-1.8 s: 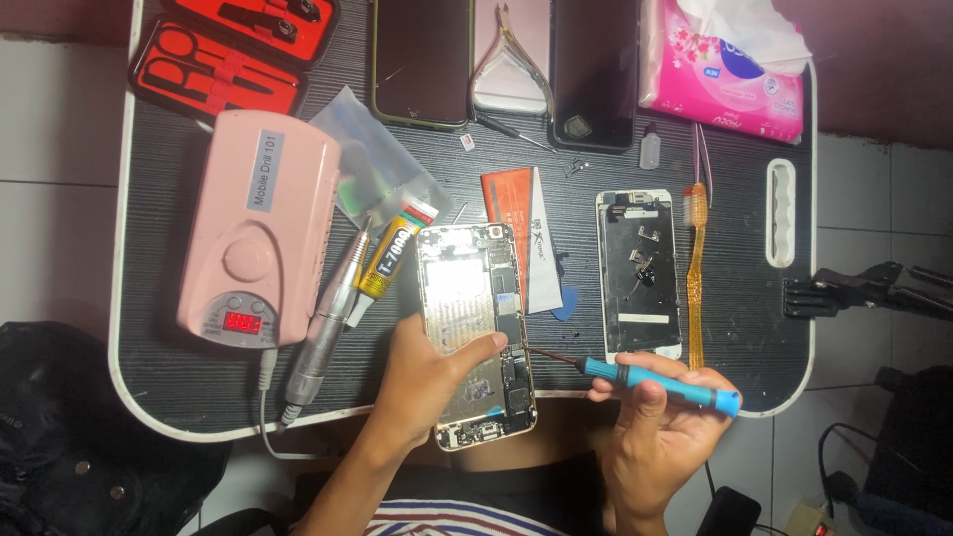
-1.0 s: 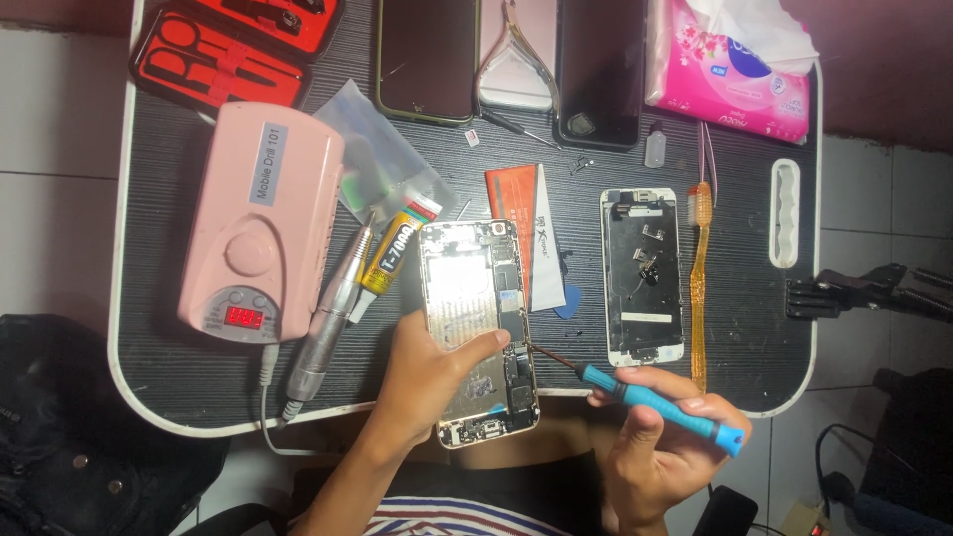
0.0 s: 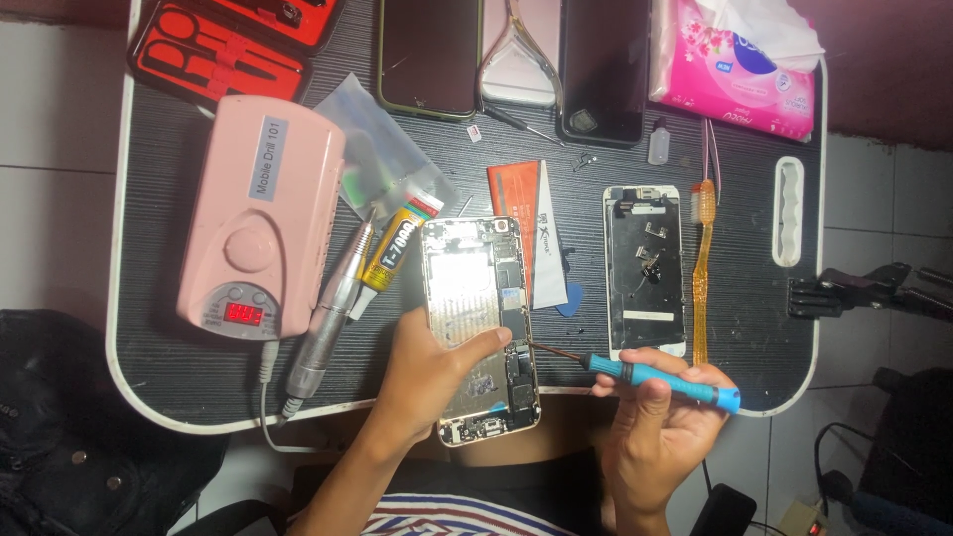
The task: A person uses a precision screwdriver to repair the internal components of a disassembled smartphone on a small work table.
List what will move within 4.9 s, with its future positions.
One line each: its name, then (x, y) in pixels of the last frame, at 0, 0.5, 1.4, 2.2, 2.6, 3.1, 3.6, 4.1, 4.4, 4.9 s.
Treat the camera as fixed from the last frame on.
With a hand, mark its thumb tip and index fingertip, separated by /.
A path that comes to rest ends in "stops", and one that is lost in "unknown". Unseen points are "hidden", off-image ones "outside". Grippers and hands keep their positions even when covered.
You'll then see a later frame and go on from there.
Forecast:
blue precision screwdriver: (642, 377) (642, 377) (640, 389) (640, 392) (640, 372) (641, 378) (615, 372) (608, 379) (602, 380) (594, 381)
right hand: (659, 379)/(685, 375) (656, 382)/(687, 377) (651, 395)/(688, 393) (648, 398)/(685, 399) (659, 372)/(676, 371) (645, 382)/(687, 384) (618, 392)/(692, 414) (616, 442)/(689, 420) (599, 398)/(668, 419) (602, 401)/(645, 422)

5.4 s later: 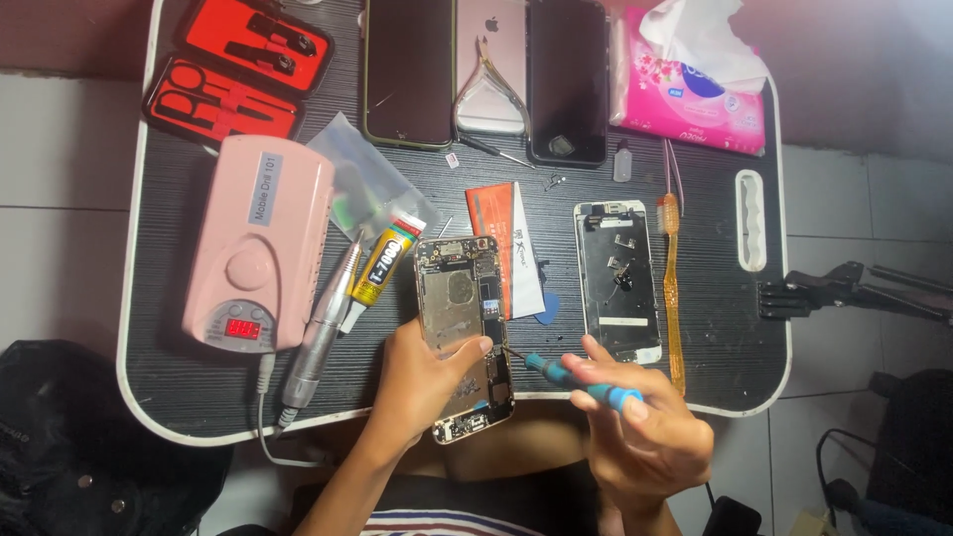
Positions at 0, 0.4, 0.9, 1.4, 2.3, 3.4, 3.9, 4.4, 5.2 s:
blue precision screwdriver: (570, 377) (567, 375) (563, 372) (566, 383) (575, 374) (578, 375) (585, 370) (580, 376) (632, 369)
right hand: (583, 397)/(630, 401) (594, 436)/(617, 416) (568, 393)/(617, 401) (579, 407)/(634, 424) (556, 387)/(646, 409) (549, 377)/(654, 411) (558, 365)/(667, 400) (543, 376)/(652, 414) (622, 359)/(724, 389)

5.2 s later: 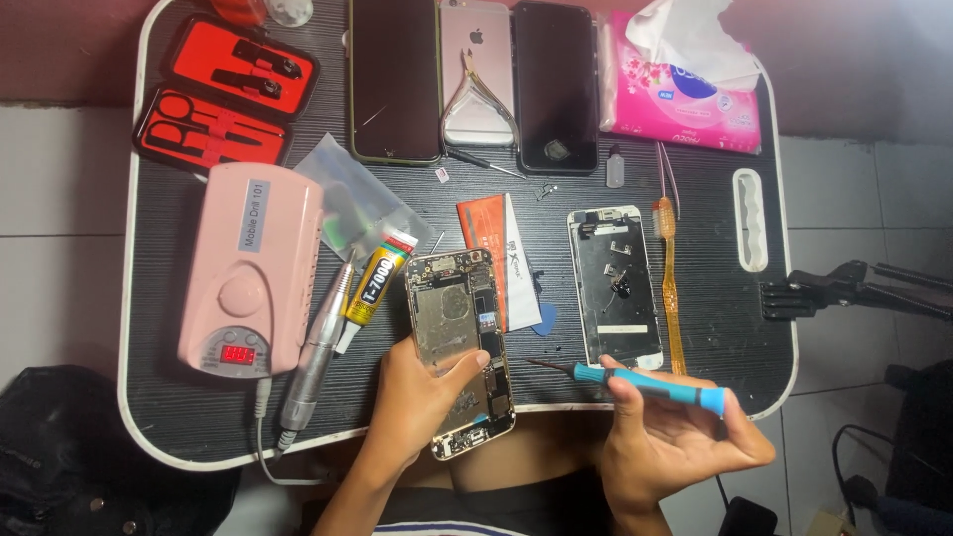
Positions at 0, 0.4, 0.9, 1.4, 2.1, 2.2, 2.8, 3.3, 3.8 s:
blue precision screwdriver: (628, 381) (627, 375) (620, 400) (590, 416) (602, 396) (605, 394) (603, 385) (731, 371) (688, 359)
right hand: (619, 371)/(723, 401) (629, 370)/(719, 385) (619, 408)/(722, 441) (586, 449)/(687, 452) (599, 400)/(694, 420) (603, 397)/(698, 413) (606, 388)/(698, 396) (763, 377)/(809, 390) (698, 360)/(764, 358)

